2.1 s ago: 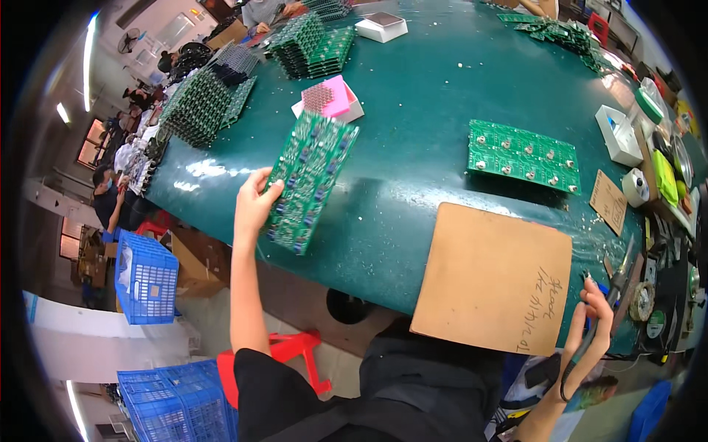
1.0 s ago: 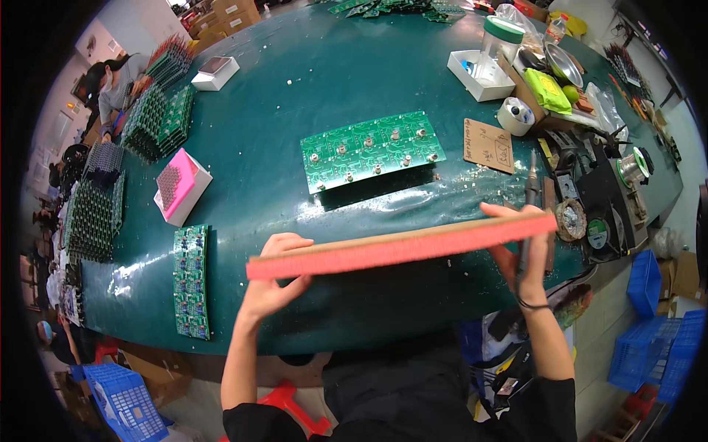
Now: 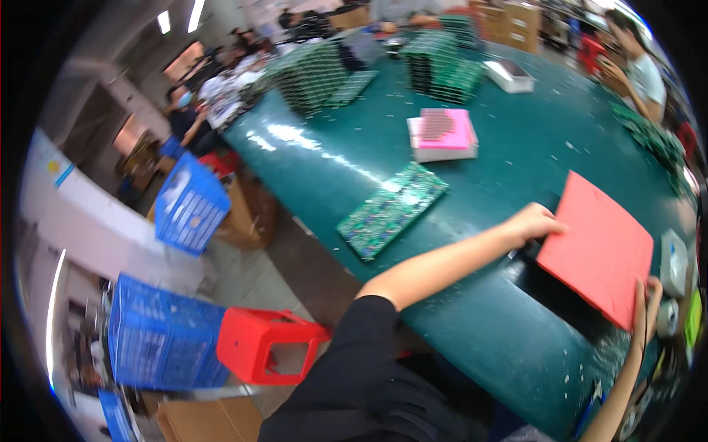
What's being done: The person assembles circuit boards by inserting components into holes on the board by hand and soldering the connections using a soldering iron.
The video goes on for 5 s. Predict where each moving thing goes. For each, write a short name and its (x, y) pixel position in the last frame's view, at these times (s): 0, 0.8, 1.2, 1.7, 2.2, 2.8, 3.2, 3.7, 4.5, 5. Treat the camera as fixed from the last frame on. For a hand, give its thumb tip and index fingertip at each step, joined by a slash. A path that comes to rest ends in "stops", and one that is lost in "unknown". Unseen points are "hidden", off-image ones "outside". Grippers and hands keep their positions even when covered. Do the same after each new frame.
green circuit board panel: hidden hidden (558, 338) (522, 363) (527, 360) (529, 349) (526, 351) (522, 353) (527, 353) (530, 357)
cardboard pad with pink foam backing: (600, 248) (604, 237) (529, 383) (515, 370) stops
soldering iron: (657, 295) (661, 308) (640, 345) (584, 381) (591, 376) (583, 359) (590, 354) (586, 360) (579, 368) (548, 358)
left hand: (564, 230)/(557, 228) (555, 236)/(552, 215) (497, 304)/(517, 292) (465, 311)/(498, 323) (487, 287)/(492, 288) (501, 321)/(517, 317) (500, 329)/(520, 320) (499, 294)/(505, 295) (492, 323)/(499, 323) (514, 319)/(521, 316)
right hand: (640, 282)/(646, 279) (651, 294)/(656, 279) (605, 384)/(612, 381) (557, 409)/(563, 404) (552, 410)/(564, 393) (543, 385)/(556, 374) (550, 385)/(562, 370) (549, 390)/(561, 377) (544, 404)/(567, 387) (524, 393)/(538, 377)

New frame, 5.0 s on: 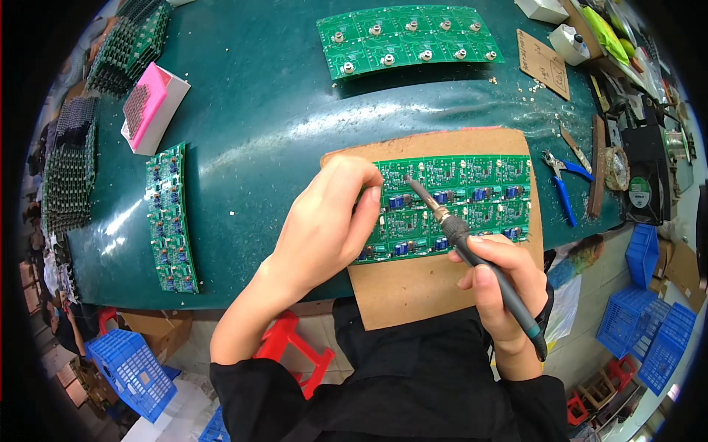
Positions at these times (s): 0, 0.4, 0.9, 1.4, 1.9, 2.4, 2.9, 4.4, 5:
green circuit board panel: (440, 208) (442, 207) (444, 210) (435, 202) (435, 202) (435, 202) (433, 203) (440, 258) (442, 263)
soldering iron: (457, 231) (447, 214) (442, 216) (635, 184) (636, 175) (625, 166) (631, 174) stops
thin solder wire: hidden hidden hidden hidden hidden (291, 289) (316, 229) hidden hidden
left hand: (370, 190)/(375, 181) (377, 168)/(374, 161) (381, 176)/(382, 168) (291, 178)/(289, 169) (236, 223)/(255, 217) (255, 229)/(276, 225) (338, 219)/(327, 200) (325, 276)/(339, 276) (293, 270)/(296, 258)
right hand: (471, 269)/(472, 238) (465, 253)/(461, 223) (455, 260)/(458, 232) (643, 241)/(640, 209) (639, 213)/(638, 207) (625, 204)/(620, 183) (519, 205)/(524, 184) (527, 254)/(525, 246) (538, 214)/(537, 199)

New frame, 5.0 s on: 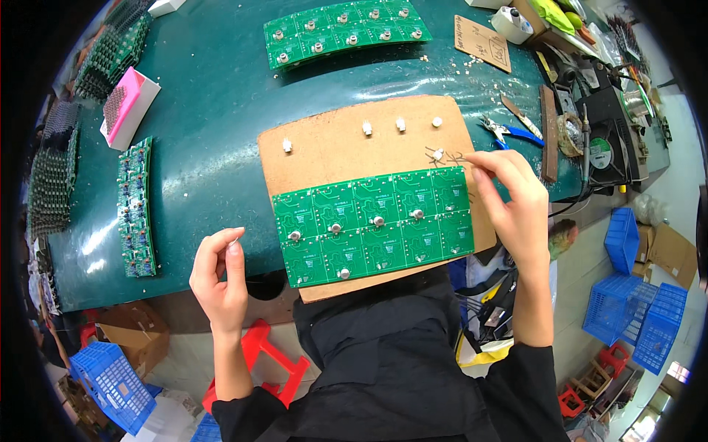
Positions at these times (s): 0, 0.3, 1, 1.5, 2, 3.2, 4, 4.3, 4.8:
small metal connector: (437, 155) (438, 156) (407, 300) (422, 301) (430, 300) (458, 208) stops
thin solder wire: hidden hidden hidden hidden hidden (279, 307) (278, 313) (281, 317) (289, 320)
left hand: (234, 242)/(237, 230) (243, 263)/(251, 251) (399, 308)/(398, 287) (400, 299)/(417, 301) (420, 305)/(428, 301) (295, 289)/(284, 263) (298, 290)/(284, 262) (304, 286)/(290, 265) (303, 283)/(291, 270)
right hand: (478, 171)/(473, 155) (446, 161)/(438, 149) (407, 306)/(405, 282) (419, 306)/(424, 288) (432, 297)/(438, 283) (467, 213)/(471, 201) (470, 214)/(470, 201) (475, 218)/(469, 202) (475, 219)/(468, 204)

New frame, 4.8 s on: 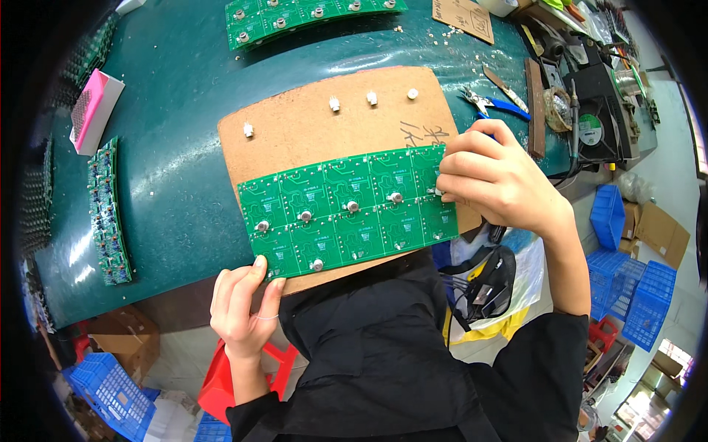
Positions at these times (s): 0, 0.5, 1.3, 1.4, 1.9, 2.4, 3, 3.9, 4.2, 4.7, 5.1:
green circuit board panel: (351, 211) (351, 211) (345, 189) (345, 189) (345, 189) (345, 189) (345, 189) (348, 185) (349, 185) (345, 190) (346, 190)
small metal connector: (438, 191) (437, 196) (430, 162) stops
small metal connector: (413, 94) (413, 94) (413, 94) (413, 96) (393, 173) (364, 282) (369, 290) (365, 230) (359, 230) stops
small metal connector: (372, 98) (372, 98) (372, 98) (372, 98) (372, 98) (372, 98) (372, 98) (372, 98) (372, 98) (372, 98) (398, 177)
thin solder wire: (265, 317) (265, 315) hidden hidden hidden (342, 311) (337, 305) hidden hidden hidden hidden
left hand: (277, 275)/(262, 264) (274, 276)/(262, 262) (245, 274)/(234, 253) (235, 283)/(227, 269) (368, 303)/(376, 280) (363, 291)/(377, 287) (356, 293)/(369, 276) (280, 263)/(263, 244) (280, 262)/(263, 243) (263, 272)/(252, 257) (352, 321)/(356, 298)
right hand: (456, 198)/(449, 182) (448, 200)/(444, 183) (434, 106)/(430, 92) (421, 106)/(417, 93) (390, 291)/(361, 283) (377, 290)/(366, 278) (373, 294)/(363, 275) (381, 233)/(374, 220) (379, 232)/(369, 221) (399, 99)/(387, 83) (406, 176)/(388, 163)

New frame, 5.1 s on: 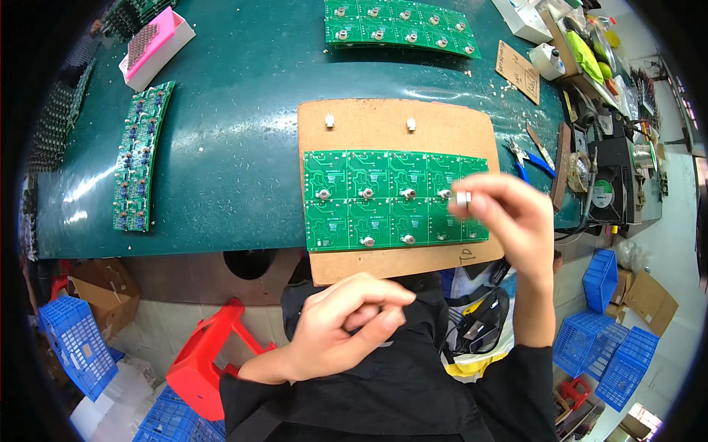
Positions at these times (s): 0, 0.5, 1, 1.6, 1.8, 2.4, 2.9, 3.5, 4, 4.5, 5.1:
small metal connector: (462, 199) (448, 282) (444, 286) (453, 236) (452, 236) stops
small metal connector: (410, 124) (410, 124) (410, 124) (410, 124) (410, 124) (410, 124) (410, 124) (410, 124) (445, 168) (458, 274) (482, 234)
thin solder wire: hidden (408, 300) (408, 299) (388, 319) (369, 315) (349, 313) (333, 310) hidden hidden hidden hidden
left hand: (395, 316)/(404, 295) (437, 291)/(445, 285) (435, 288)/(442, 293) (417, 304)/(425, 302) (400, 303)/(411, 299) (378, 294)/(390, 292) (359, 287)/(372, 286) (278, 273)/(304, 271) (386, 284)/(396, 273) (450, 285)/(448, 266) (434, 308)/(436, 293)
right hand: (468, 200)/(455, 186) (446, 289)/(448, 266) (446, 293)/(450, 272) (459, 243)/(462, 232) (458, 243)/(461, 231) (461, 244)/(459, 233) (457, 242)/(456, 234) (460, 163)/(450, 146) (453, 170)/(439, 162) (462, 281)/(462, 260) (484, 241)/(489, 232)

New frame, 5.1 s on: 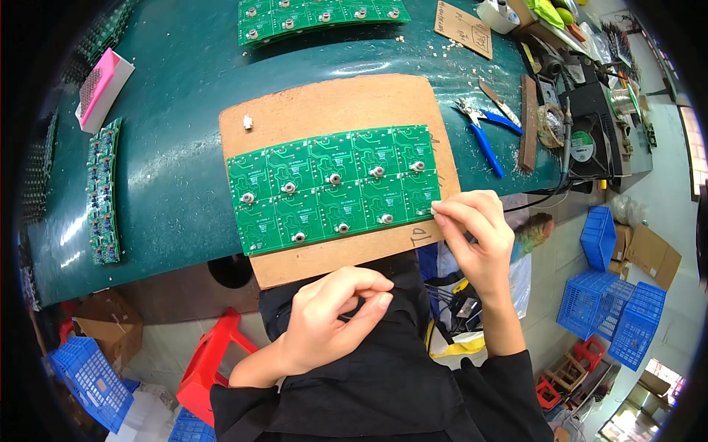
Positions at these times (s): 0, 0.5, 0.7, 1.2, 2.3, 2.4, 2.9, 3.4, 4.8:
small metal connector: (435, 210) (434, 210) (431, 211) (430, 211) hidden hidden hidden (396, 221) (396, 221)
small metal connector: (248, 123) (248, 123) (248, 123) (248, 123) hidden hidden (286, 255) (288, 275) (289, 239)
thin solder wire: hidden hidden hidden hidden (231, 137) hidden hidden hidden (253, 285)
left hand: (386, 300)/(384, 283) (292, 301)/(283, 292) (193, 270)/(190, 261) (157, 207)/(158, 199) (245, 126)/(247, 122) (253, 166)/(262, 164) (237, 248)/(273, 259) (273, 282)/(282, 272) (264, 258)/(248, 239)
right hand: (441, 217)/(443, 205) (439, 216)/(440, 207) (440, 217)/(440, 207) (440, 219)/(437, 206) (374, 206)/(355, 184) (334, 219)/(309, 194) (282, 262)/(269, 246) (289, 281)/(269, 264) (294, 245)/(285, 232)

